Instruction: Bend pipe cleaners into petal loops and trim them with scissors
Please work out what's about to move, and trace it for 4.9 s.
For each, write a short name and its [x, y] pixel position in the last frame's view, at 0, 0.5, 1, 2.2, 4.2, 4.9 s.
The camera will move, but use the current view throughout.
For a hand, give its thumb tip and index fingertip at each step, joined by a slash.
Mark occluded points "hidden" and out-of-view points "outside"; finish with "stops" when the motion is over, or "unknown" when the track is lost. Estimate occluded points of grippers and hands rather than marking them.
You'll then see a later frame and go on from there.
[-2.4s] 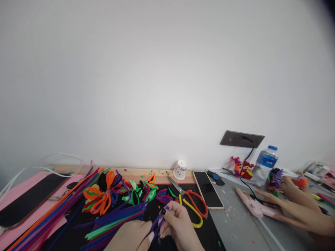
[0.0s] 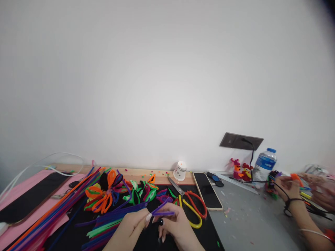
purple and magenta pipe cleaner piece: [156, 213] [157, 213] [156, 213] [157, 222] [154, 227] [158, 223]
right hand: [158, 221]/[157, 216] [161, 209]/[161, 214] [160, 211]/[160, 219] [158, 223]/[158, 229] [156, 232]/[159, 239] [156, 223]/[160, 235]

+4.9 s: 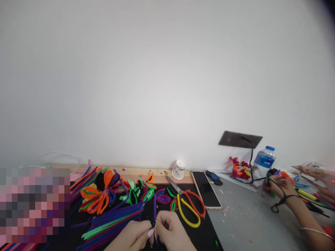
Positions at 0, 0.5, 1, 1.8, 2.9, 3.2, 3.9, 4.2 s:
left hand: [156, 230]/[150, 247] [152, 234]/[150, 249] [150, 218]/[148, 236] [152, 224]/[147, 245] unknown
right hand: [153, 223]/[157, 235] [153, 225]/[156, 238] [158, 216]/[157, 213] [154, 227]/[150, 224] [156, 225]/[151, 228] [158, 224]/[154, 228] [156, 228]/[159, 236] [152, 225]/[158, 235]

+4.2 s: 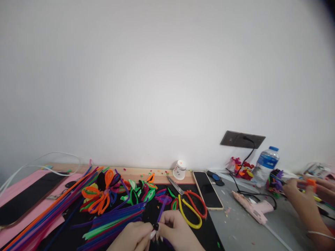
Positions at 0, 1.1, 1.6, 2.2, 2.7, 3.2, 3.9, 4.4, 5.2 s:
purple and magenta pipe cleaner piece: [159, 220] [146, 212] [140, 207] [143, 206] [146, 211] [145, 212] [144, 213] [144, 213] [142, 209]
right hand: [153, 226]/[159, 236] [149, 235]/[150, 226] [191, 193]/[199, 183] [167, 209]/[161, 206] [158, 214]/[157, 223] [160, 215]/[157, 226] [200, 189]/[205, 182] [201, 189]/[207, 182] [173, 197]/[173, 209]

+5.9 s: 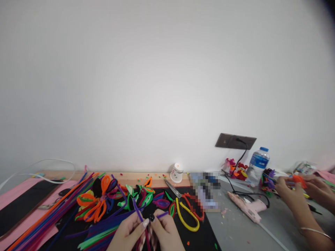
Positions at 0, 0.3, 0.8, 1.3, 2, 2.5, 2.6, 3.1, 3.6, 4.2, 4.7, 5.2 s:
purple and magenta pipe cleaner piece: [145, 222] [144, 219] [145, 216] [146, 222] [152, 242] [146, 228] [146, 228] [146, 228] [138, 215] [141, 219] stops
left hand: [151, 221]/[147, 227] [147, 219]/[144, 224] [147, 215]/[147, 212] [146, 212]/[147, 218] [157, 236]/[153, 246] [151, 222]/[149, 226] [150, 222]/[150, 224] [152, 225]/[151, 228] [141, 209]/[139, 209] [144, 214]/[144, 216] [146, 214]/[144, 222] [145, 213]/[145, 208]
right hand: [150, 218]/[152, 228] [143, 232]/[149, 224] [155, 216]/[157, 214] [159, 212]/[161, 211] [158, 212]/[161, 210] [160, 215]/[159, 216] [157, 217]/[160, 217] [159, 213]/[161, 212] [143, 249]/[147, 239] [165, 214]/[165, 223] [166, 210]/[167, 220] [165, 210]/[166, 215]

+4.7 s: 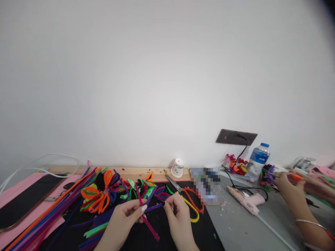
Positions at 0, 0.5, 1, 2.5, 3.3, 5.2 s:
purple and magenta pipe cleaner piece: [143, 211] [144, 211] [150, 212] [152, 221] [153, 229] [147, 233]
left hand: [148, 206]/[146, 213] [147, 205]/[148, 201] [150, 210]/[150, 209] [155, 221]/[148, 228] [158, 233]/[154, 236] [154, 241]/[152, 247]
right hand: [167, 203]/[168, 212] [167, 203]/[167, 207] [155, 212]/[158, 209] [167, 197]/[169, 208] [156, 211]/[161, 215] [150, 216]/[149, 229]

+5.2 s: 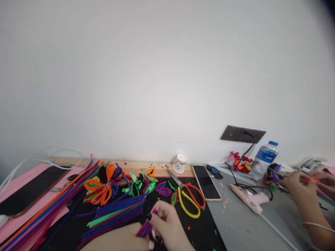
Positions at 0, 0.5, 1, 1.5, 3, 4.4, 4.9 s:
purple and magenta pipe cleaner piece: [147, 227] [154, 205] [154, 205] [155, 203] [153, 205] [153, 214] [153, 215]
left hand: [154, 235]/[152, 240] [150, 208]/[154, 202] [147, 206]/[151, 212] [150, 205]/[150, 200] [148, 207]/[153, 202] [154, 216]/[150, 238] [155, 216]/[150, 239]
right hand: [151, 212]/[150, 223] [164, 197]/[165, 202] [162, 199]/[164, 204] [164, 197]/[167, 204] [163, 197]/[165, 205] [155, 210]/[155, 223] [154, 208]/[155, 222]

